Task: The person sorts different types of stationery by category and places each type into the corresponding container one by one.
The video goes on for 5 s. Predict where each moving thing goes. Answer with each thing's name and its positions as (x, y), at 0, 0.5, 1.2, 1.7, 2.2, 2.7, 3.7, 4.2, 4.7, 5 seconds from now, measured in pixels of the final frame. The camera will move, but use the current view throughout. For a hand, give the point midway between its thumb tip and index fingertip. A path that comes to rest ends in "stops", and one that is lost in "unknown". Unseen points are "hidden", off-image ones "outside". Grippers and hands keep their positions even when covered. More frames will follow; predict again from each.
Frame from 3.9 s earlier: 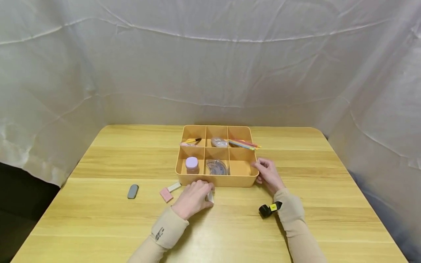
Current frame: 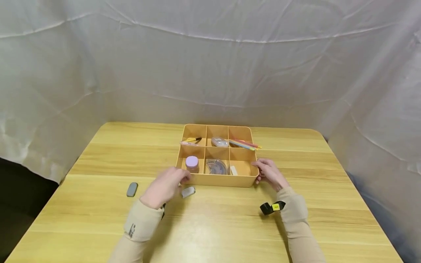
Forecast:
light gray and white eraser: (188, 192) (191, 193) hidden hidden (191, 200) (201, 201) (226, 165) (238, 160) (241, 170) hidden
left hand: (189, 185) (190, 196) (189, 200) (191, 200) (191, 200) (205, 203) (231, 165) (242, 162) (243, 169) (243, 167)

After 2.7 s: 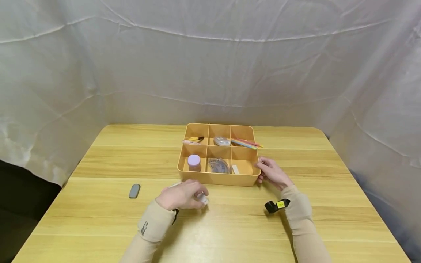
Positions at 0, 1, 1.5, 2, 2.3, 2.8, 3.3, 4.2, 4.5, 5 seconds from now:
light gray and white eraser: (203, 199) (228, 163) (239, 159) (243, 169) hidden hidden hidden (240, 168) stops
left hand: (207, 201) (232, 163) (244, 160) (245, 167) (244, 165) (246, 165) (246, 163) (177, 163) (176, 176) (177, 182)
right hand: (257, 167) (256, 167) (258, 167) (256, 166) (257, 166) (257, 166) (256, 166) (258, 167) (257, 165) (257, 155)

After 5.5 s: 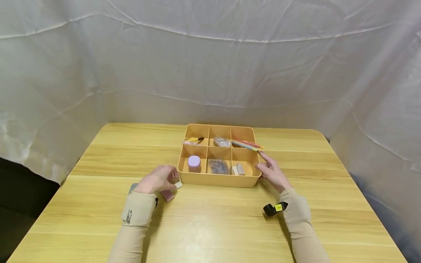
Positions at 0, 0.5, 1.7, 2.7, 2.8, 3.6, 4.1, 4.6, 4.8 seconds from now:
cream rectangular eraser: (177, 186) (177, 183) (172, 178) (171, 174) (171, 173) (171, 159) (182, 156) (203, 158) (213, 159)
left hand: (177, 184) (178, 183) (175, 180) (175, 175) (175, 174) (176, 158) (187, 156) (209, 158) (218, 159)

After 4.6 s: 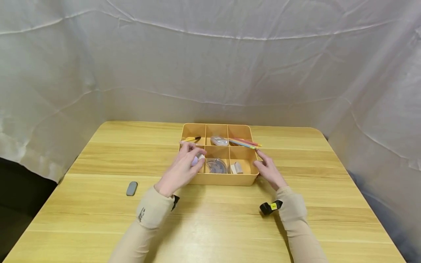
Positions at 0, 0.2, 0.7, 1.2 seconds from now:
cream rectangular eraser: (201, 157) (211, 158) (231, 160) hidden
left hand: (207, 157) (216, 158) (236, 161) (247, 163)

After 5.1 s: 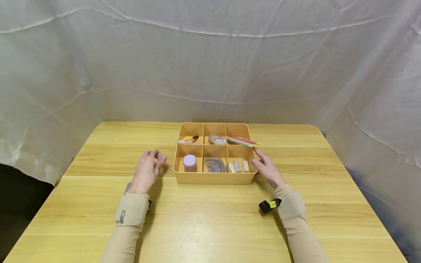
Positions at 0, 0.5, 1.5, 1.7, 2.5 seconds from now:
pink eraser: (161, 158) (168, 152) (207, 153) (215, 153) (237, 157)
left hand: (162, 157) (170, 152) (207, 152) (217, 153) (237, 157)

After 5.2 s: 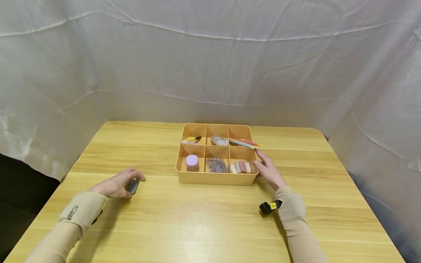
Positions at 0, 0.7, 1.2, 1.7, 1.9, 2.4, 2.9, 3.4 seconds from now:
dark gray rounded eraser: (133, 186) (141, 181) (163, 163) (184, 158) (195, 158) (218, 157) (234, 159) hidden
left hand: (140, 189) (147, 180) (168, 161) (189, 157) (200, 159) (223, 159) (240, 162) (244, 166)

